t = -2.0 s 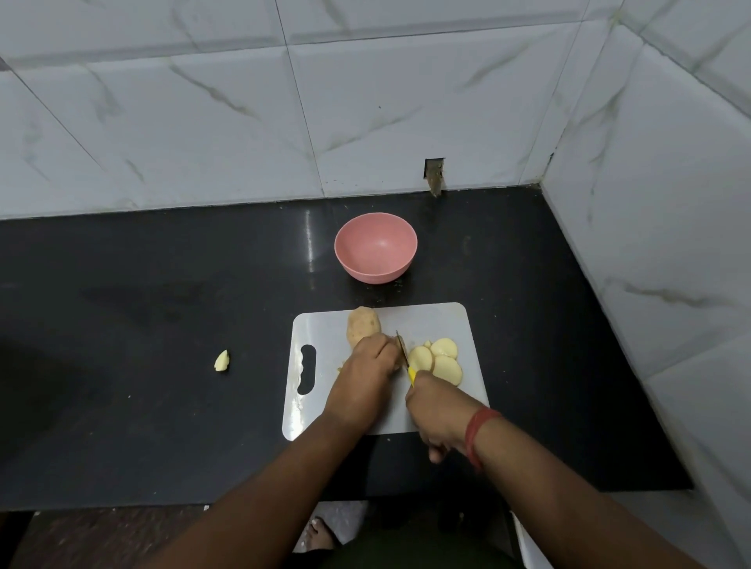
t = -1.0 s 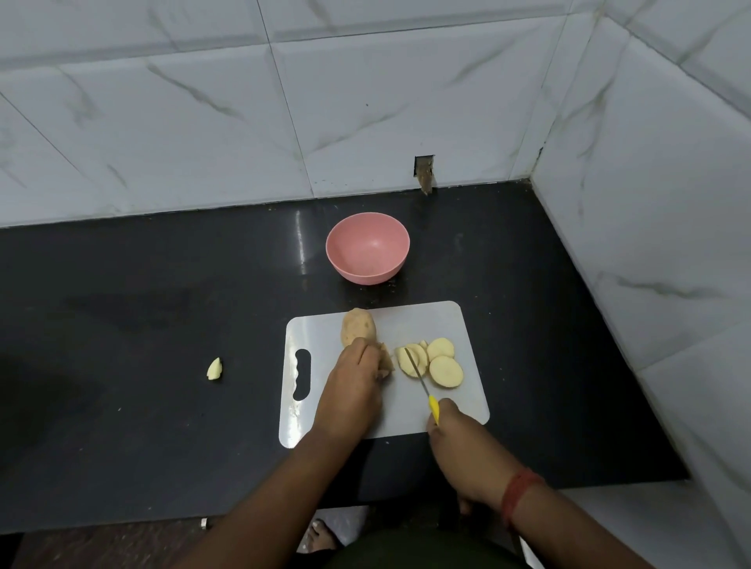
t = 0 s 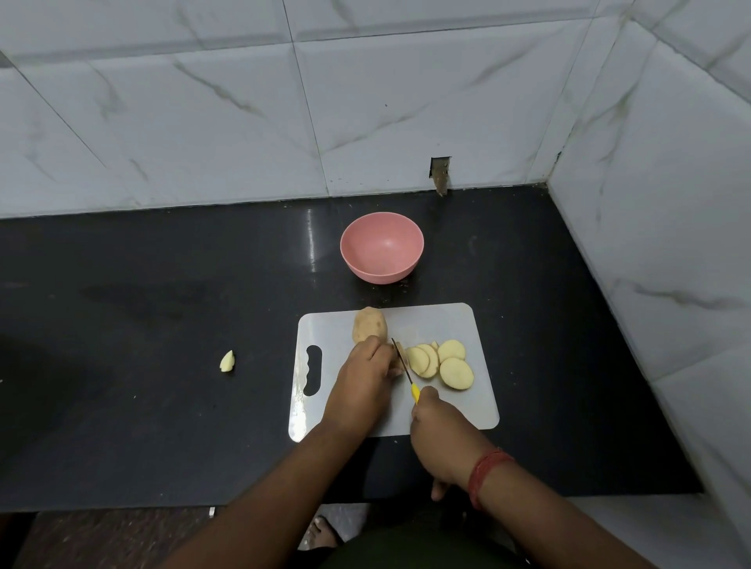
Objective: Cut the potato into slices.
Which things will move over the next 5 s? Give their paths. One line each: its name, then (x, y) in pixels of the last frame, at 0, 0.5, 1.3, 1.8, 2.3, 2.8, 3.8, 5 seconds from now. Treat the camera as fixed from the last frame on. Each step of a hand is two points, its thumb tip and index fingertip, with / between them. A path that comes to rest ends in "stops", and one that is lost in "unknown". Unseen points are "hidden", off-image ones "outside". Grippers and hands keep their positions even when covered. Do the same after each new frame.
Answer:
yellow-handled knife: (410, 378) (403, 366) (404, 378) (404, 375) (434, 410) (427, 388) (418, 390) (419, 403)
partly sliced potato: (397, 358) (396, 358) (394, 356) (397, 356) (392, 358) (388, 358) (391, 371) (394, 381)
left hand: (389, 369)/(392, 364) (387, 373)/(392, 370) (380, 369)/(392, 363) (380, 369)/(391, 364) (384, 366)/(393, 360) (386, 365)/(388, 354) (390, 385)/(382, 367) (387, 388)/(383, 377)
right hand: (423, 398)/(434, 428) (424, 448)/(436, 442) (437, 459)/(443, 459) (430, 450)/(442, 446) (446, 436)/(444, 431) (440, 417)/(440, 423) (429, 421)/(429, 426) (426, 431)/(430, 437)

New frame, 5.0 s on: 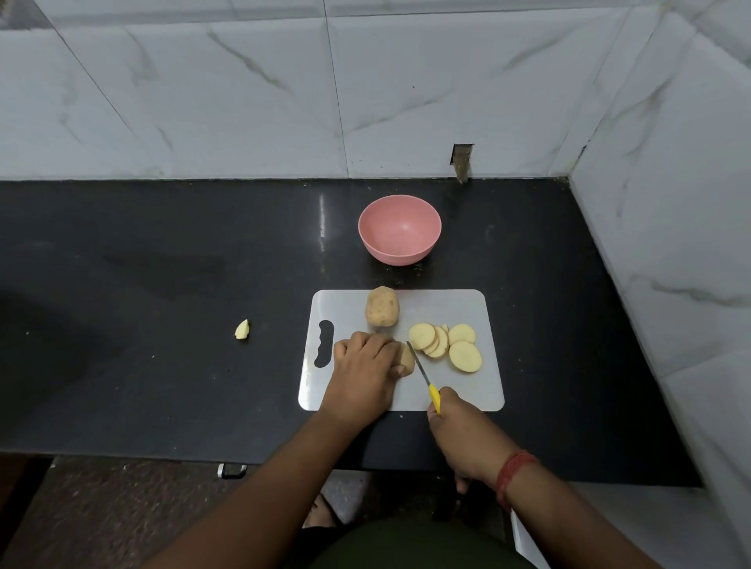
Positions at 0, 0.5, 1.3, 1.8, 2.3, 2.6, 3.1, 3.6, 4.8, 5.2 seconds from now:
yellow-handled knife: (427, 380) (418, 371) (433, 402) (432, 365) (422, 370) (413, 366) (412, 363) (407, 360) (406, 368) (412, 379)
left hand: (396, 365)/(393, 354) (398, 363)/(398, 350) (393, 360)/(394, 352) (390, 362)/(393, 352) (392, 359)/(389, 353) (394, 353)/(388, 354) (387, 359)/(389, 354) (386, 357)/(390, 352) (384, 350)/(387, 351) (386, 345)/(387, 342)
right hand: (433, 407)/(436, 413) (430, 404)/(428, 404) (446, 437)/(454, 471) (436, 384)/(441, 395) (433, 398)/(434, 396) (430, 400)/(426, 390) (435, 403)/(427, 383) (419, 409)/(418, 388) (422, 412)/(423, 393) (426, 419)/(428, 407)

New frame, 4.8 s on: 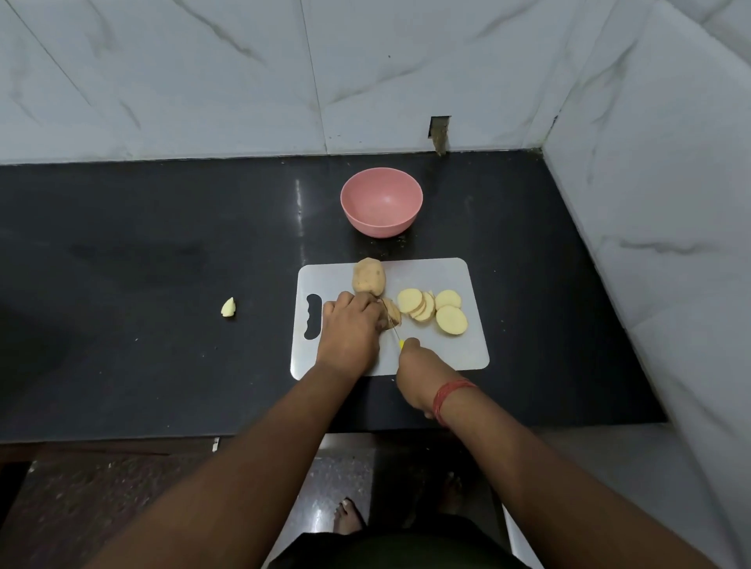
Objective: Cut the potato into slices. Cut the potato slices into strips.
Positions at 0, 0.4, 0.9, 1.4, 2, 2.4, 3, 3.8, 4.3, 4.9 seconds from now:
yellow-handled knife: (395, 333) (402, 343) (411, 342) (392, 325) (388, 323) (390, 324) (407, 345) (388, 330) (399, 345) (434, 327)
left hand: (373, 319)/(375, 320) (374, 314)/(375, 311) (376, 315)/(375, 313) (378, 322)/(372, 318) (371, 321)/(372, 323) (373, 317)/(374, 321) (378, 316)/(375, 311) (377, 322)/(372, 327) (378, 319)/(373, 323) (384, 327)/(389, 303)
right hand: (413, 373)/(412, 356) (416, 379)/(418, 369) (427, 379)/(424, 371) (413, 372)/(410, 352) (394, 355)/(393, 346) (395, 357)/(395, 348) (426, 384)/(420, 370) (400, 362)/(398, 353) (404, 364)/(423, 373) (441, 353)/(440, 362)

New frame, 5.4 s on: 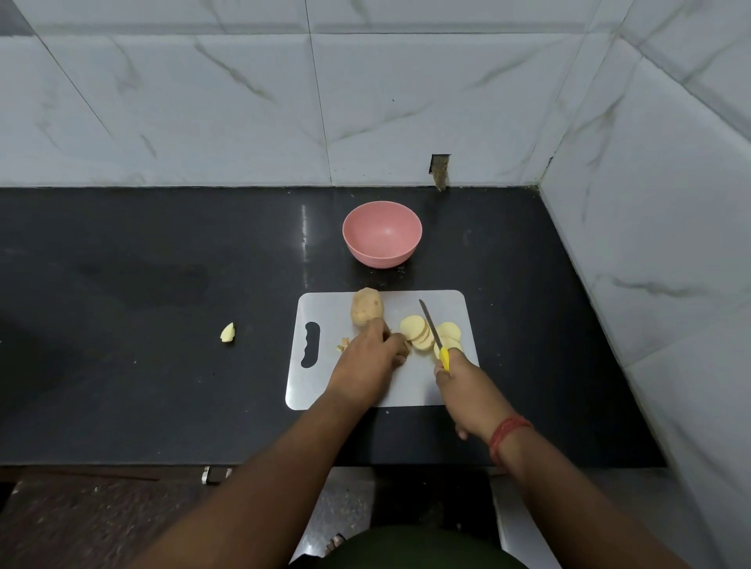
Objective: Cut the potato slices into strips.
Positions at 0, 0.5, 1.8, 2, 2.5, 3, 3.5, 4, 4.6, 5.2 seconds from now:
yellow-handled knife: (437, 338) (442, 331) (440, 328) (435, 327) (410, 339) (429, 341) (431, 356) (434, 360) (432, 371) (430, 380)
partly sliced potato: (400, 347) (403, 344) (405, 343) (405, 343) (402, 340) (391, 334) stops
left hand: (399, 354)/(399, 345) (392, 357)/(394, 340) (391, 362)/(382, 358) (398, 362)/(389, 354) (393, 361)/(388, 359) (399, 359)/(396, 358) (396, 357)/(396, 352) (396, 352)/(394, 362) (397, 370)/(400, 344) (386, 363)/(393, 359)
right hand: (440, 365)/(441, 368) (446, 357)/(443, 360) (441, 353)/(434, 355) (437, 352)/(431, 356) (418, 364)/(409, 363) (428, 364)/(420, 364) (432, 381)/(427, 376) (437, 386)/(430, 377) (435, 395)/(434, 400) (435, 401)/(441, 405)

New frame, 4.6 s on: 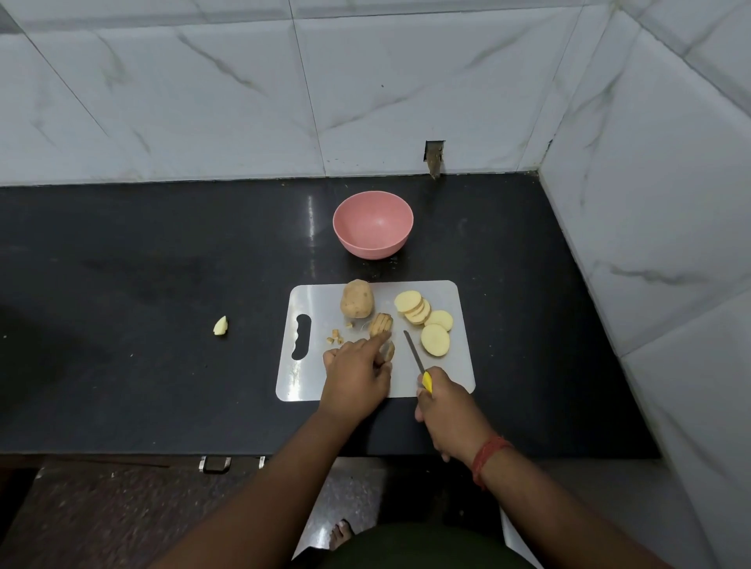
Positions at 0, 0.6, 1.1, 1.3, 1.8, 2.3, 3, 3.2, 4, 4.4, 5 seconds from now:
yellow-handled knife: (419, 363) (417, 371) (408, 367) (405, 365) (415, 385) (400, 371) (414, 393) (427, 364) (377, 353) (357, 355) (379, 353)
small potato end piece: (388, 351) (390, 350) (391, 350) (390, 351) (387, 350) (383, 351) (381, 353) (351, 347) (226, 323) (226, 329) (232, 333)
left hand: (386, 361)/(390, 335) (375, 354)/(382, 350) (385, 349)/(384, 353) (386, 349)/(383, 353) (384, 346)/(384, 349) (380, 352)/(377, 353) (378, 351)/(376, 347) (386, 351)/(380, 344) (221, 320)/(222, 328) (215, 330)/(220, 323) (306, 331)/(303, 322)
right hand: (422, 386)/(421, 391) (422, 392)/(428, 396) (420, 394)/(420, 397) (418, 395)/(418, 395) (430, 422)/(428, 416) (416, 408)/(413, 403) (429, 421)/(429, 424) (432, 389)/(439, 401) (385, 373)/(391, 389) (363, 375)/(369, 388) (384, 372)/(389, 386)

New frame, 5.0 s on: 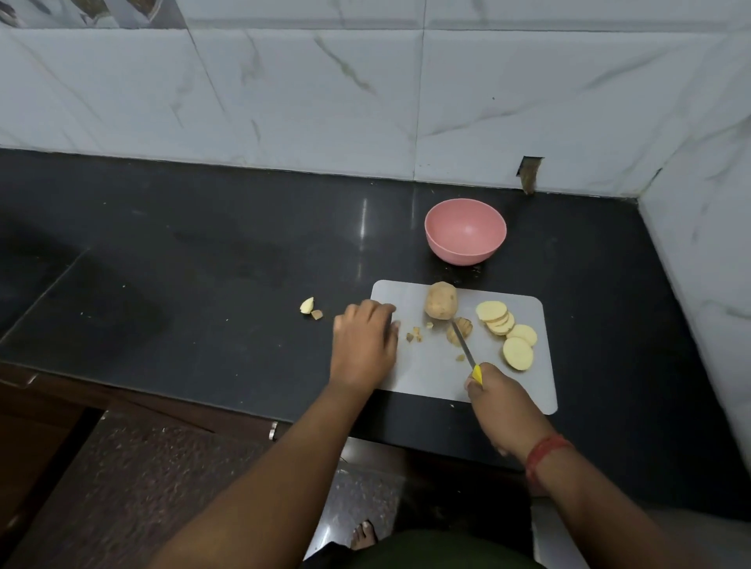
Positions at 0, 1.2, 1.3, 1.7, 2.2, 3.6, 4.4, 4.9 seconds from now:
yellow-handled knife: (468, 355) (523, 386) (523, 386) (516, 384) (513, 379) (488, 378) (482, 378) (494, 393)
left hand: (392, 323)/(390, 314) (463, 356)/(458, 356) (460, 360)/(461, 360) (465, 368)/(460, 356) (465, 356)/(460, 354) (457, 354)/(458, 352) (456, 355)/(457, 357) (458, 354)/(459, 358)
right hand: (472, 374)/(475, 390) (529, 408)/(529, 419) (529, 408)/(531, 418) (521, 406)/(524, 417) (518, 401)/(521, 412) (499, 403)/(502, 409) (509, 417)/(500, 408) (514, 432)/(512, 424)

